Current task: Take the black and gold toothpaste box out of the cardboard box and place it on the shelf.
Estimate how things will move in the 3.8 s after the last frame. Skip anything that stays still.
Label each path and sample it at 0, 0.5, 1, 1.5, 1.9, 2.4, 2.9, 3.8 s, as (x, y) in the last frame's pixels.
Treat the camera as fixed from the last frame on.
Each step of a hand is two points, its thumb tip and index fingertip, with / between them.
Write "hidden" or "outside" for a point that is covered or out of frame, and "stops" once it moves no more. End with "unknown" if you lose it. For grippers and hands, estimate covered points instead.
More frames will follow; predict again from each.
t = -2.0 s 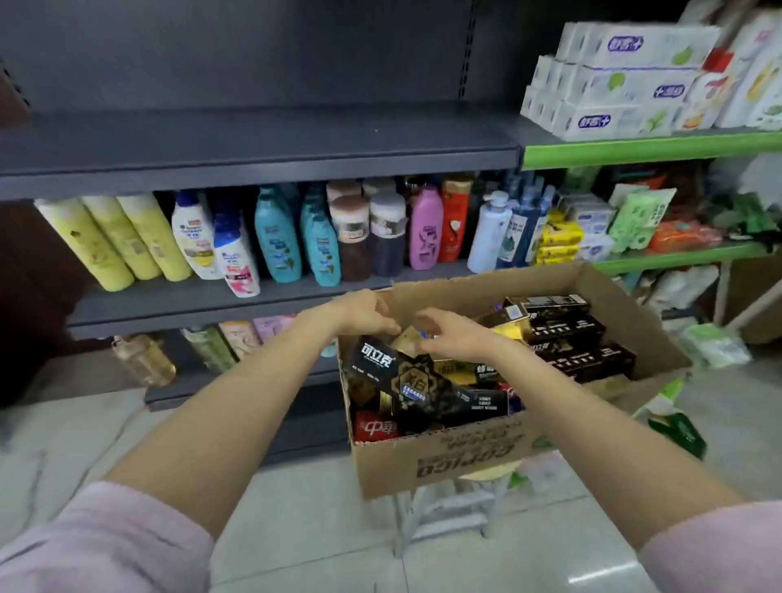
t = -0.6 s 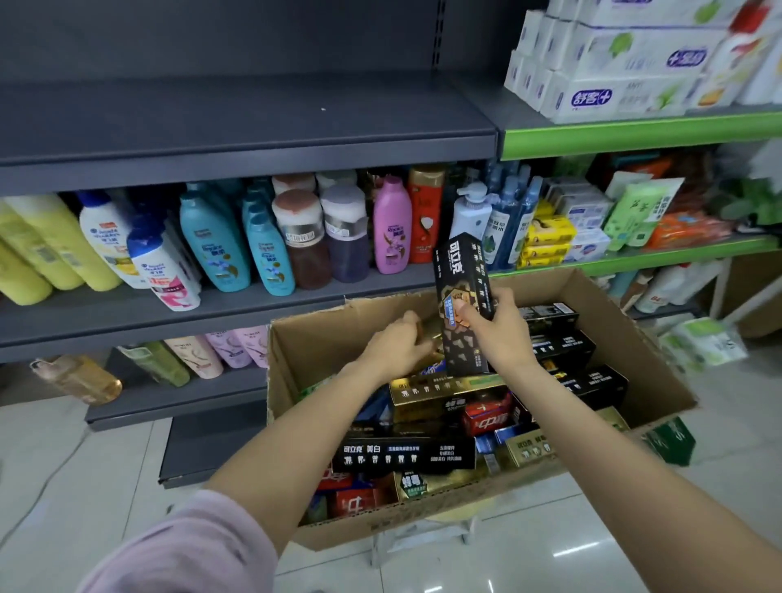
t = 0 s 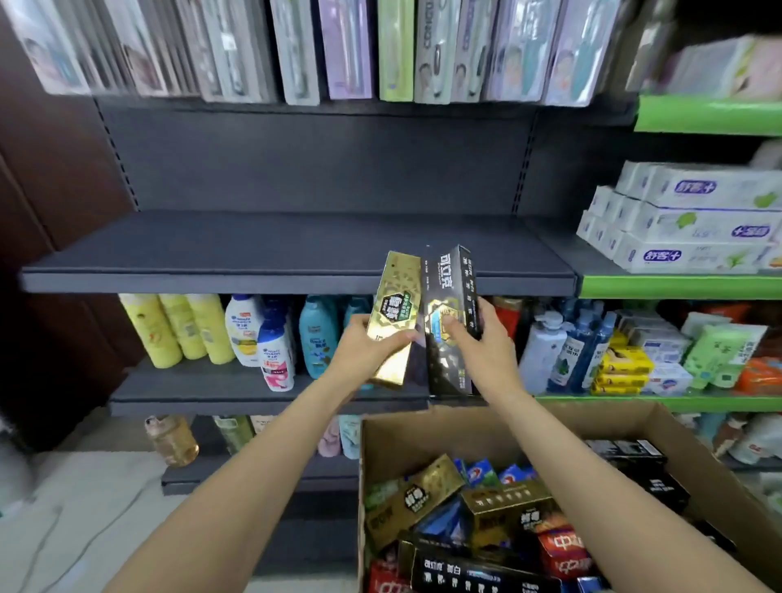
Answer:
black and gold toothpaste box: (450, 322) (451, 221) (513, 181) (507, 181) (483, 175) (472, 178) (472, 177) (480, 175)
gold toothpaste box: (395, 317) (395, 233) (471, 213) (480, 205) stops
left hand: (413, 333)/(383, 322) (400, 241)/(378, 214) (465, 208)/(458, 186) (462, 196)/(449, 176) (438, 175)/(436, 172) (452, 169)/(440, 167) (451, 179)/(432, 171) (499, 382)/(504, 390)
right hand: (448, 315)/(467, 291) (448, 204)/(465, 198) (521, 184)/(530, 156) (524, 179)/(521, 153) (497, 168)/(488, 146) (493, 173)/(483, 149) (504, 184)/(496, 154) (545, 403)/(531, 400)

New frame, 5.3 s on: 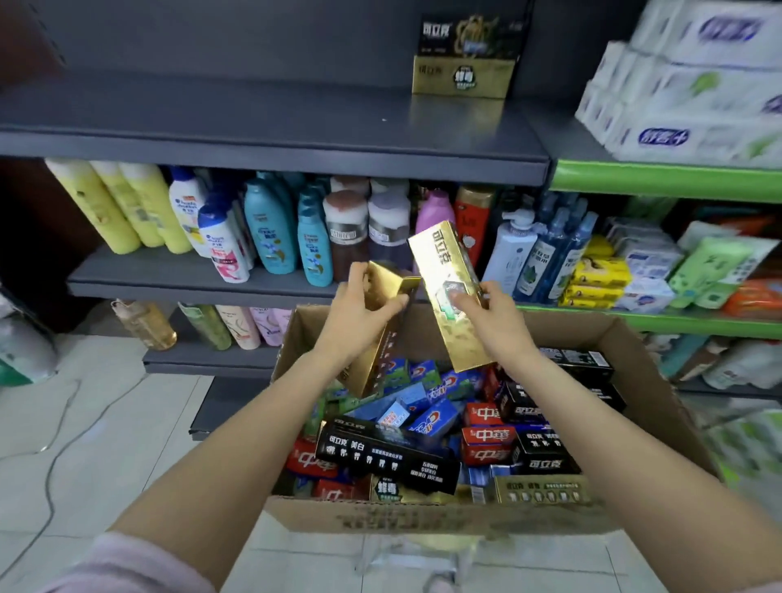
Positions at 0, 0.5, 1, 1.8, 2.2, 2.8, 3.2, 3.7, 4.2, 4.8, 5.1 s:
gold toothpaste box: (376, 325) (380, 113) (401, 44) (420, 66) (473, 57) (468, 93) stops
gold toothpaste box: (453, 296) (500, 113) (494, 64) (478, 63) (471, 62) stops
black and gold toothpaste box: (568, 363) (568, 363) (568, 363) (568, 363) (568, 363) (568, 363) (568, 363) (568, 363) (557, 355) (563, 310) (553, 194)
left hand: (405, 295)/(377, 271) (465, 108)/(440, 39) (455, 63)/outside (471, 82)/(466, 18) (431, 85)/(427, 25) (446, 87)/(439, 60) (454, 72)/(445, 54) (505, 201)/(502, 210) (532, 364)/(520, 327) (533, 309)/(528, 277) (511, 196)/(501, 163)
right hand: (450, 287)/(461, 289) (486, 110)/(510, 98) (480, 63)/(479, 29) (469, 41)/(464, 27) (513, 37)/(509, 15) (503, 87)/(501, 58) (497, 70)/(497, 44) (549, 208)/(537, 207) (571, 369)/(562, 335) (555, 301)/(544, 283) (541, 222)/(540, 164)

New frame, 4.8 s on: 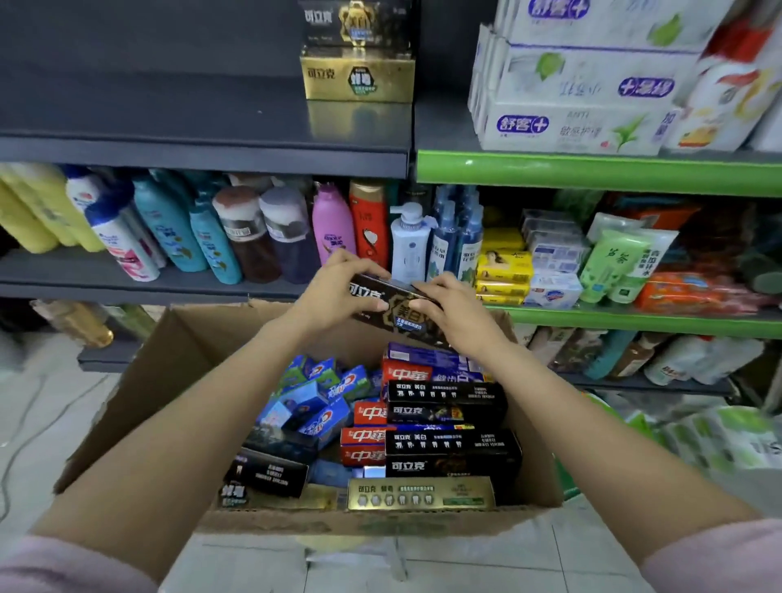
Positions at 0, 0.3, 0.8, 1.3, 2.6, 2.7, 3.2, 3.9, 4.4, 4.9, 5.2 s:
black and gold toothpaste box: (398, 308) (341, 191) (326, 16) (346, 22) hidden hidden hidden (358, 15) stops
black and gold toothpaste box: (446, 401) (446, 401) hidden hidden (435, 393) (432, 390) (438, 366) (418, 301) (337, 105) (340, 24) (346, 39)
black and gold toothpaste box: (452, 451) (452, 451) (452, 451) (452, 451) (452, 451) (452, 451) (452, 451) (359, 351) (266, 124) outside outside
left hand: (384, 306)/(386, 274) (331, 190)/(324, 155) (316, 28)/outside (324, 19)/outside (415, 391)/(411, 356) (417, 414)/(412, 367) (425, 412)/(400, 420) (360, 331)/(346, 357) (258, 108)/(260, 144) outside outside
right hand: (409, 298)/(411, 279) (367, 216)/(364, 155) (358, 37)/outside (375, 30)/outside (453, 405)/(446, 356) (449, 418)/(444, 369) (447, 383)/(457, 365) (430, 315)/(441, 277) (344, 118)/(365, 67) (345, 15)/outside (357, 24)/outside

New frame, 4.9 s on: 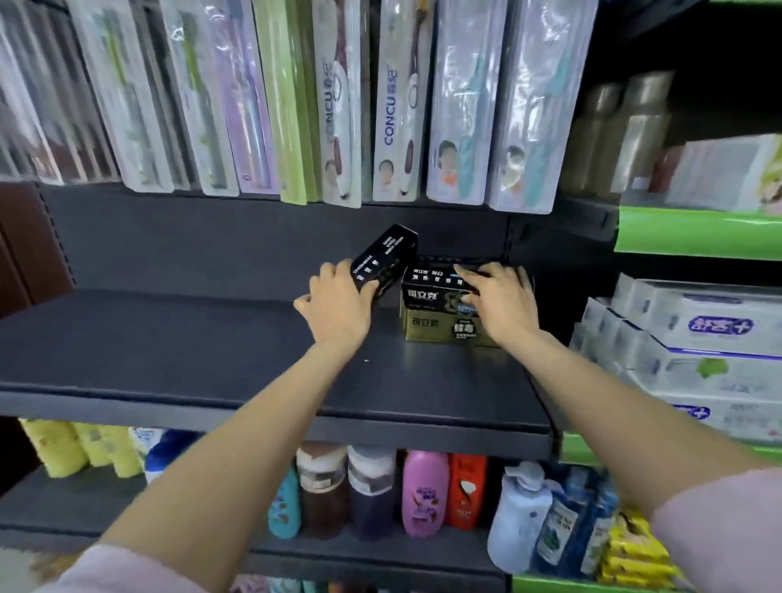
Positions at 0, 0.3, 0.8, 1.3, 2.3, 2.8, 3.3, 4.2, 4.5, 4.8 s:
black and gold toothpaste box: (374, 268) (400, 263) (453, 313) (449, 331) (463, 349) stops
black and gold toothpaste box: outside outside outside outside outside outside outside outside (476, 445) (464, 313)
gold toothpaste box: outside outside outside outside outside outside outside outside (363, 436) (381, 315)
left hand: (370, 276)/(348, 261) (387, 268)/(372, 247) (448, 305)/(446, 281) (414, 326)/(426, 303) outside outside outside outside (372, 436)/(336, 430) (389, 325)/(354, 321)
right hand: (469, 292)/(458, 260) (469, 291)/(453, 261) (470, 322)/(476, 270) (483, 336)/(477, 304) outside outside outside outside (479, 449)/(517, 396) (476, 327)/(488, 295)

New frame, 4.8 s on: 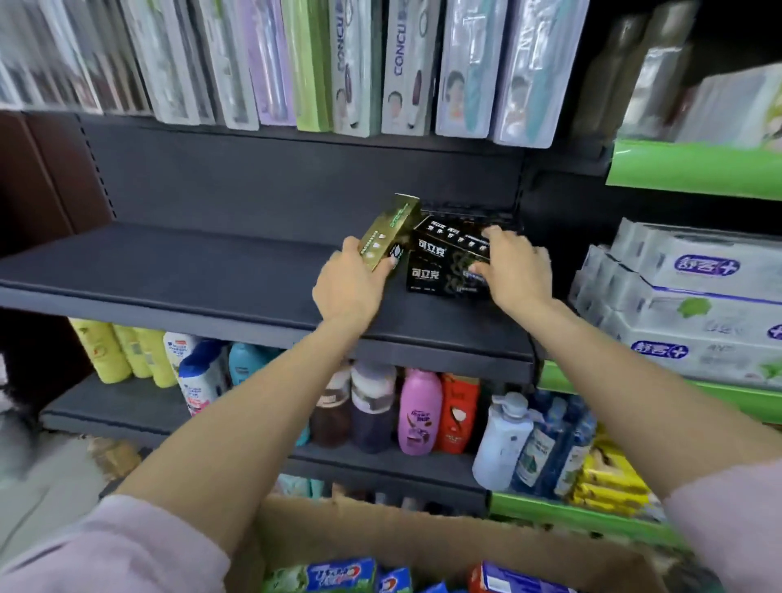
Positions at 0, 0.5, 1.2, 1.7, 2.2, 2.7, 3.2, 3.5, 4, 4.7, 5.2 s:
gold toothpaste box: (384, 242) (380, 217) (450, 270) (470, 268) (460, 288) (460, 286) (457, 292) stops
left hand: (390, 253)/(360, 250) (385, 228)/(356, 230) (459, 271)/(441, 245) (460, 262)/(451, 269) (458, 280)/(450, 254) (439, 294)/(443, 277) (435, 555)/(439, 542) outside outside outside outside
right hand: (473, 261)/(488, 232) (467, 243)/(458, 210) (476, 269)/(472, 232) (481, 247)/(515, 243) (485, 291)/(496, 256) (482, 307)/(479, 278) outside outside outside outside outside/(470, 564)

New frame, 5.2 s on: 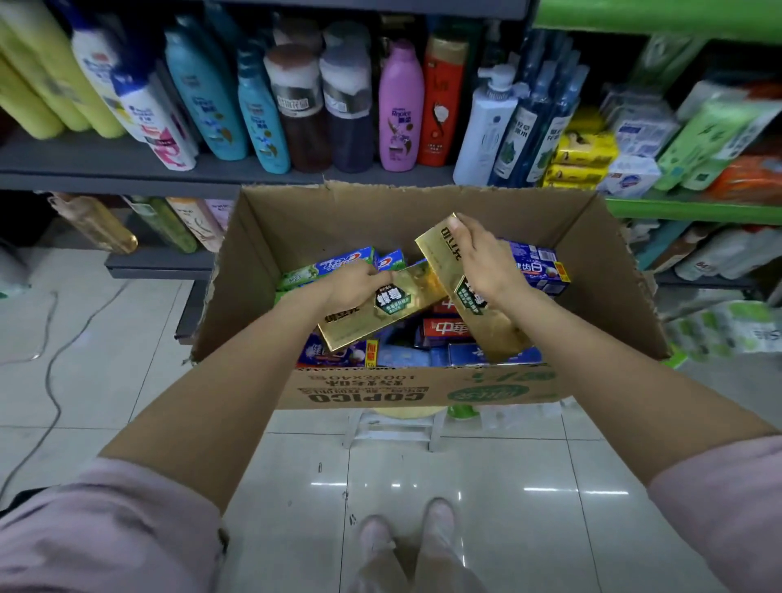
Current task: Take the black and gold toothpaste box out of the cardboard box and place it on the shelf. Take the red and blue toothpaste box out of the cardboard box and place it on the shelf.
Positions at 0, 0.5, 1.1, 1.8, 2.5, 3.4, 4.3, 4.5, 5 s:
gold toothpaste box: (382, 304) (372, 174) outside outside outside stops
gold toothpaste box: (474, 290) (457, 164) outside outside outside stops
red and blue toothpaste box: (525, 263) (525, 263) (525, 263) (525, 263) (525, 263) (525, 263) (506, 272) (503, 260) (458, 193)
left hand: (397, 272)/(380, 298) (381, 121)/(360, 141) outside outside outside (465, 130)/(463, 133) (483, 288)/(480, 242) (478, 279)/(474, 224) (448, 158)/(438, 168)
right hand: (452, 215)/(454, 211) (443, 92)/(436, 40) outside outside outside (506, 164)/(495, 152) (499, 294)/(494, 244) (489, 283)/(488, 232) (445, 174)/(471, 152)

